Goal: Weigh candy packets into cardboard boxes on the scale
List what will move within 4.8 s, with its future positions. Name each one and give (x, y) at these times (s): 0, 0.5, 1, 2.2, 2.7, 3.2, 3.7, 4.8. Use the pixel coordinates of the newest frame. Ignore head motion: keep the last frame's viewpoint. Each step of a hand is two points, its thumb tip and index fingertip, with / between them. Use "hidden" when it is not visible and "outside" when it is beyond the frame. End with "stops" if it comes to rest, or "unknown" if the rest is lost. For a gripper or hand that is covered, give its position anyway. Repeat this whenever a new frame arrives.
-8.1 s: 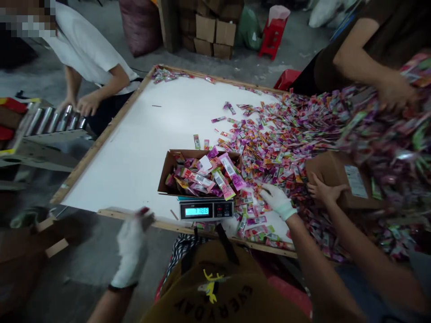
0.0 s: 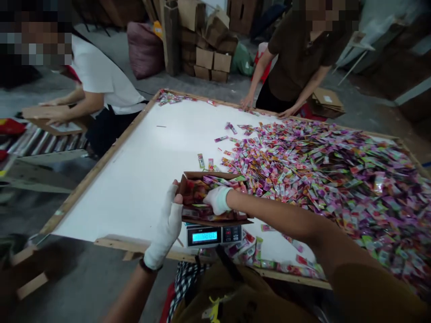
left hand: (180, 197)/(178, 182) (127, 234)/(140, 226) (161, 253)/(164, 250) (175, 251)/(177, 248) (190, 257)/(189, 255) (153, 216)/(156, 210) (161, 189)/(170, 181) (190, 197)/(187, 197)
right hand: (218, 214)/(209, 208) (268, 185)/(277, 173) unknown

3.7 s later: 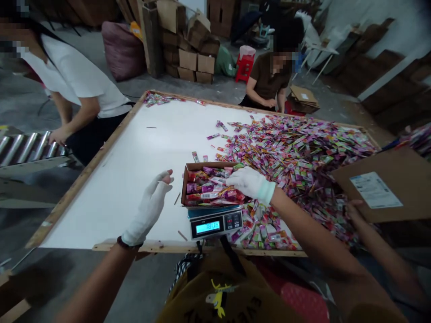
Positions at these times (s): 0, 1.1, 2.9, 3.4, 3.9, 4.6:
cardboard box of candy packets: (212, 184) (216, 183) hidden (173, 116) hidden hidden
cardboard box of candy packets: hidden hidden (371, 187) (247, 180) (216, 173) (216, 177)
left hand: (169, 177)/(174, 172) (193, 186)/(191, 186) (283, 177)/(285, 185) unknown
right hand: (232, 186)/(224, 187) (261, 172)/(258, 165) (372, 203)/(370, 200) (254, 205)/(252, 206) (236, 189)/(232, 164) (228, 190)/(228, 156)

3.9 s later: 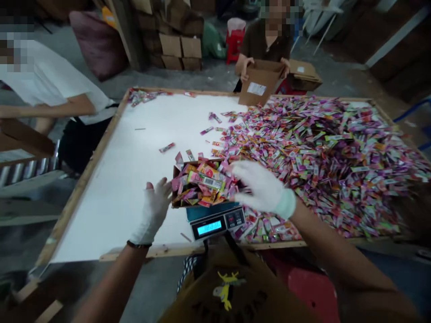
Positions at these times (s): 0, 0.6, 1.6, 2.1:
left hand: (149, 180)/(169, 178) (189, 178)/(188, 163) (161, 189)/(167, 177) (135, 212)/(143, 203)
right hand: (228, 199)/(221, 170) (223, 195)/(220, 156) (296, 145)/(285, 137) (263, 159)/(253, 147)

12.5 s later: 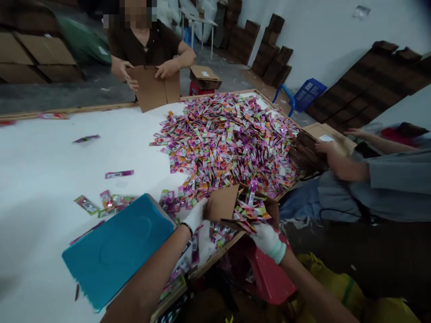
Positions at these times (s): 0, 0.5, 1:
cardboard box of candy packets: (242, 210) (114, 245) (85, 264)
right hand: (253, 233)/(248, 230) (133, 272)/(133, 273) (125, 272)/(106, 270)

